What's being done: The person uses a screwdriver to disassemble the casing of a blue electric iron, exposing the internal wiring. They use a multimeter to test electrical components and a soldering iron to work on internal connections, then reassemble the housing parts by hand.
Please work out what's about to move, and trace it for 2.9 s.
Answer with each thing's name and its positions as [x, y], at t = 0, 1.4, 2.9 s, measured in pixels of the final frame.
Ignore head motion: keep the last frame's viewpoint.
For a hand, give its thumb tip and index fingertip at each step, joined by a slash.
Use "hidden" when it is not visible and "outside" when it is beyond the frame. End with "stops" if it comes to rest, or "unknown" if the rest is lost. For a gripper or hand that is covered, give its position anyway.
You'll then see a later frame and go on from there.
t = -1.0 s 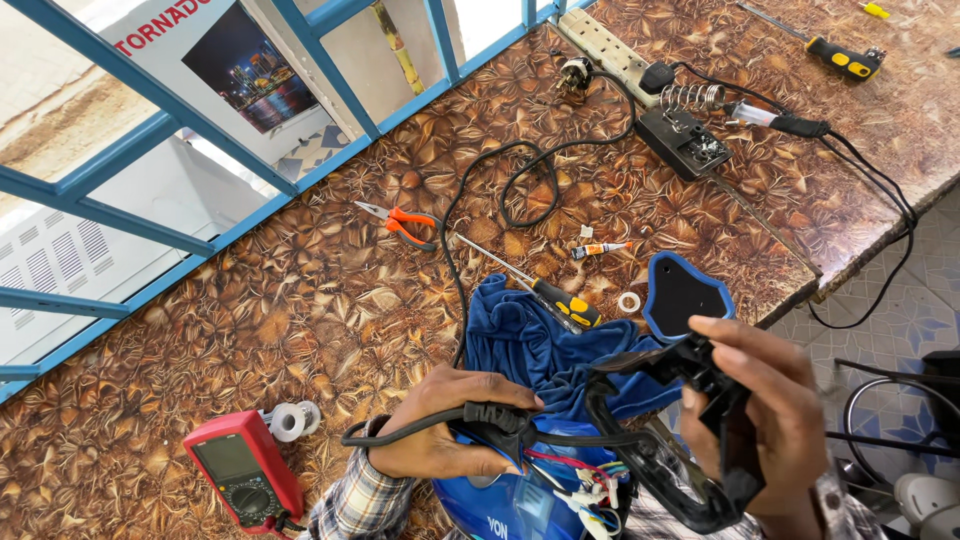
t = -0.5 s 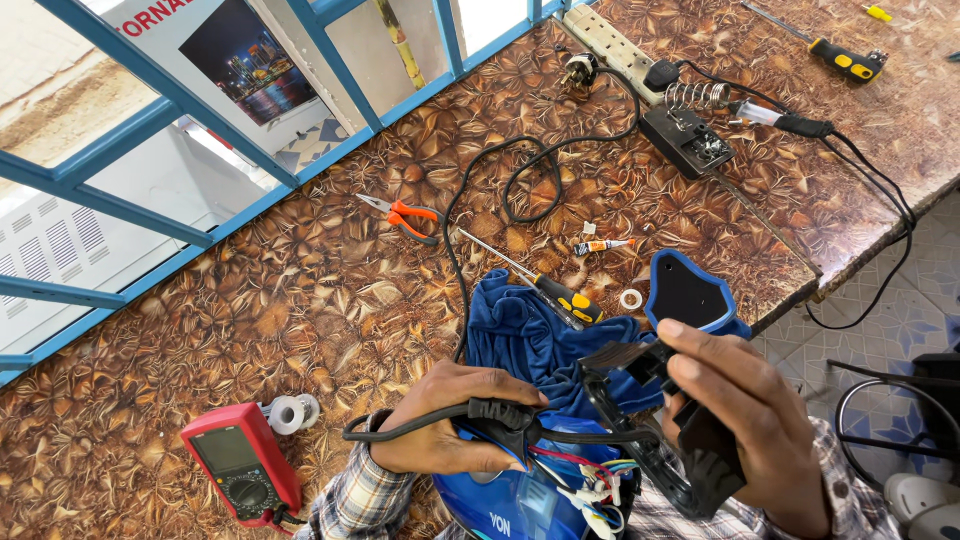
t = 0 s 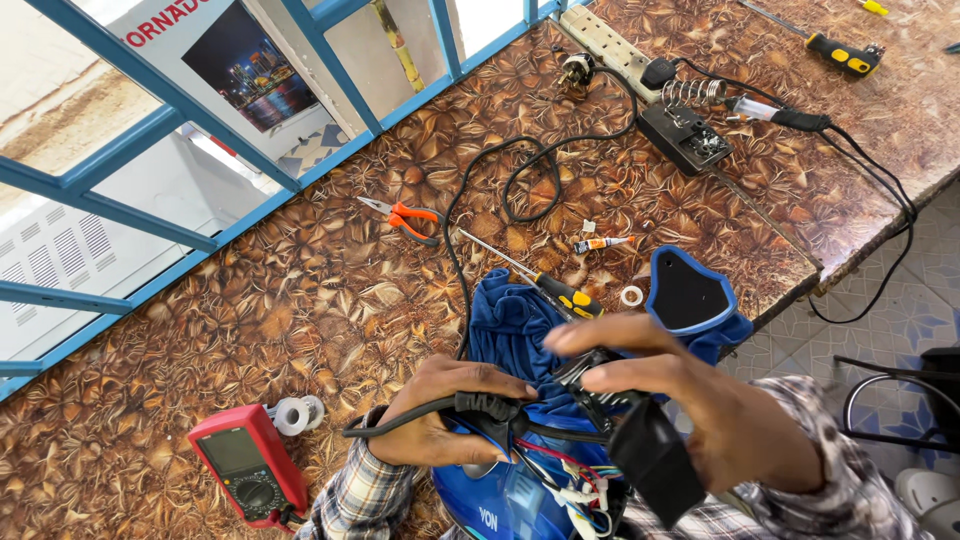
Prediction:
blue electric iron: [522, 477] [467, 478] [502, 463]
black plastic iron rear cover: [638, 432] [495, 441] [564, 415]
left hand: [501, 464]/[531, 398] [452, 411]/[473, 347] [515, 408]/[533, 349]
right hand: [628, 450]/[587, 384] [545, 399]/[485, 348] [605, 392]/[567, 350]

